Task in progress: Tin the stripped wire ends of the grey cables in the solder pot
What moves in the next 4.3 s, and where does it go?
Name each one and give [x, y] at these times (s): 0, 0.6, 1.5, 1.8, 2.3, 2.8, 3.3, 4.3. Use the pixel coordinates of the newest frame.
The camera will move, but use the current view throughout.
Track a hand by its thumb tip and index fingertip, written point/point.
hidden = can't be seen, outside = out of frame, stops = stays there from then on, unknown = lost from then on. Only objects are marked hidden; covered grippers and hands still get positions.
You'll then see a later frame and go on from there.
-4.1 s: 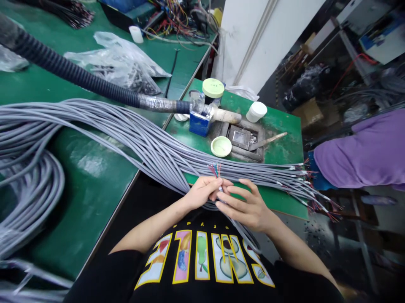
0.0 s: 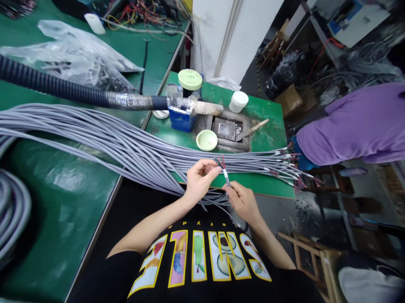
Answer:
grey cable with stripped ends: [228, 181] [228, 181] [229, 181] [235, 183] [233, 185] [235, 178] [241, 146] [213, 138]
left hand: [221, 168]/[217, 166] [219, 166]/[218, 172] [223, 168]/[221, 168] [234, 177]/[227, 177] [232, 176]/[228, 177] [228, 175]/[223, 176] [198, 164]/[196, 166] [200, 167]/[198, 170]
right hand: [227, 187]/[223, 191] [228, 187]/[221, 191] [229, 186]/[222, 186] [228, 184]/[228, 167] [233, 177]/[233, 179] [231, 176]/[230, 179] [232, 148]/[235, 152] [208, 139]/[208, 141]

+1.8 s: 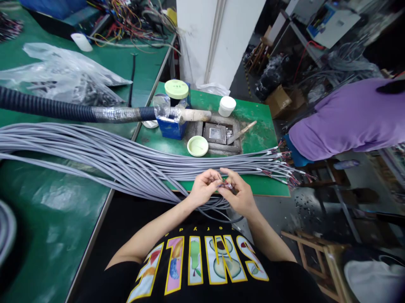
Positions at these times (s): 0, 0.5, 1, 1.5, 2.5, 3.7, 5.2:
grey cable with stripped ends: [227, 187] [225, 189] [227, 181] [230, 149] [204, 143] [220, 131] [227, 132]
left hand: [225, 181]/[219, 182] [223, 180]/[220, 181] [219, 179]/[215, 181] [189, 170]/[187, 173] [192, 173]/[191, 176] stops
right hand: [220, 188]/[219, 171] [224, 181]/[225, 183] [222, 180]/[222, 183] [221, 152]/[224, 155] [199, 145]/[200, 147] [212, 134]/[213, 136] [223, 133]/[223, 133]

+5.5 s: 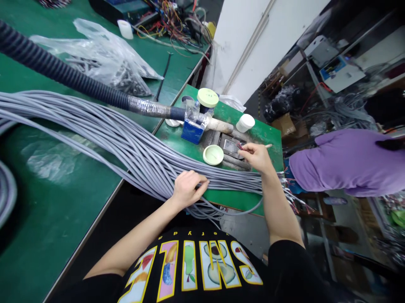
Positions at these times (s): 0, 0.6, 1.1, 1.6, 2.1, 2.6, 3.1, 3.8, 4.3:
grey cable with stripped ends: [247, 150] [231, 175] [236, 186] [235, 198] [226, 207] [225, 201] [221, 197] [237, 189] [240, 153]
left hand: [206, 182]/[206, 184] [225, 179]/[223, 178] [233, 187]/[231, 179] [238, 195]/[236, 198] [230, 200]/[229, 202] [227, 195]/[224, 198] [222, 187]/[224, 187] [228, 180]/[228, 181] [204, 180]/[205, 179]
right hand: [238, 152]/[240, 154] [226, 179]/[225, 178] [237, 188]/[235, 171] [235, 186]/[234, 185] [255, 169]/[250, 175] [230, 185]/[225, 191] [236, 191]/[230, 187] [234, 190]/[231, 183] [238, 154]/[230, 152]

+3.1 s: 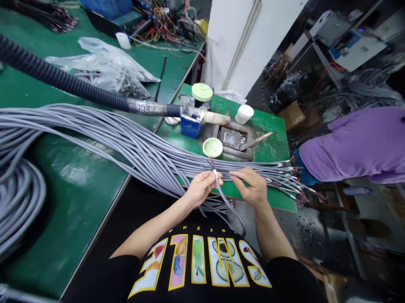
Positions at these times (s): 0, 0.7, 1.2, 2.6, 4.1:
grey cable with stripped ends: [218, 185] [234, 175] [235, 141] [229, 144] [251, 130]
left hand: [218, 174]/[221, 176] [224, 167]/[226, 169] [203, 171]/[204, 170] stops
right hand: [233, 178]/[227, 174] [231, 177]/[227, 170] [233, 142]/[226, 141] [220, 144]/[214, 145] [242, 131]/[237, 131]

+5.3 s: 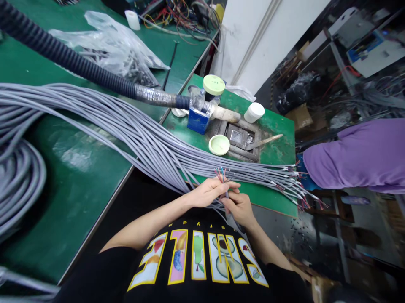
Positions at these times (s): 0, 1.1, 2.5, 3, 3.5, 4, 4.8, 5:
left hand: [230, 186]/[241, 190] [229, 190]/[239, 191] [226, 190]/[226, 184] [226, 186]/[223, 181] [225, 185]/[225, 182] [220, 178]/[214, 179] [222, 180]/[217, 179] [222, 180]/[217, 181]
right hand: [222, 198]/[228, 212] [221, 200]/[225, 211] [221, 200]/[219, 206] [222, 198]/[219, 205] [221, 199]/[217, 206] [223, 192]/[219, 199] [220, 193]/[215, 196] [221, 192]/[215, 197]

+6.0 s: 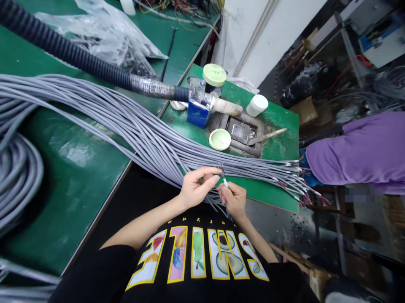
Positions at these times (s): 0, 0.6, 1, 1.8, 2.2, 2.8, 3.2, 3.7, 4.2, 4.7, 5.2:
grey cable with stripped ends: [226, 185] [224, 184] [224, 185] [223, 184] [223, 184] [229, 195] [230, 191] [237, 143] [225, 139] [254, 130] [251, 133]
left hand: [217, 177]/[218, 173] [217, 172]/[218, 171] [218, 177]/[218, 173] [221, 170]/[216, 172] [220, 170]/[217, 171] [223, 187]/[224, 185] [224, 177]/[223, 178] [209, 167]/[210, 158] [209, 170]/[213, 162] [209, 170]/[213, 165] [209, 170]/[213, 166]
right hand: [221, 186]/[216, 191] [220, 185]/[215, 191] [219, 186]/[215, 191] [217, 186]/[215, 194] [218, 184]/[214, 192] [223, 175]/[221, 187] [224, 177]/[224, 177] [227, 145]/[229, 149] [219, 139]/[218, 140] [247, 131]/[248, 133] [245, 133]/[245, 135]

